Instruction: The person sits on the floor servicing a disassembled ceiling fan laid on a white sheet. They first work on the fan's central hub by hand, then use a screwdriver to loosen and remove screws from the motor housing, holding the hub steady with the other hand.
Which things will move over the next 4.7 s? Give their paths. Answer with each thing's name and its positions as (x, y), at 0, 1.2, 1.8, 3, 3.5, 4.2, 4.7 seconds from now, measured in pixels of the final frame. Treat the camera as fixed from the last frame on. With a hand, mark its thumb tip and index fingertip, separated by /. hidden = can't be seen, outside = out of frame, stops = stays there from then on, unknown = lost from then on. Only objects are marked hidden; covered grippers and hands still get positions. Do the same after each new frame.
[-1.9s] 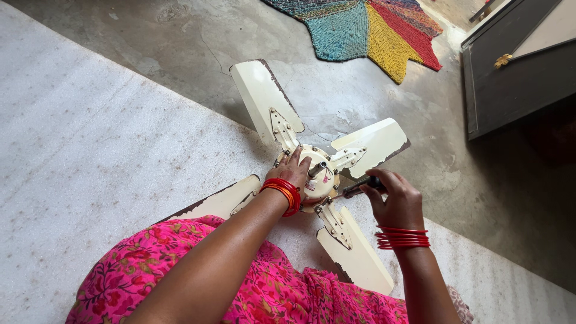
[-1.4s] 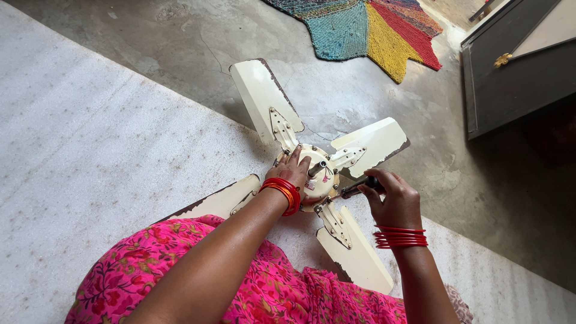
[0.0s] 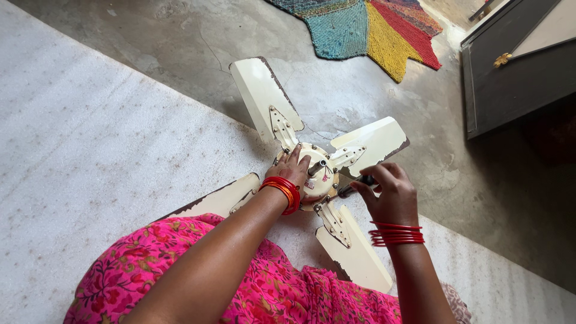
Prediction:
right hand: (355, 185)/(365, 171) (366, 181)/(365, 172) (361, 181)/(366, 170) (362, 184)/(360, 174) (363, 184)/(364, 172) (366, 182)/(367, 170) (368, 182)/(368, 171)

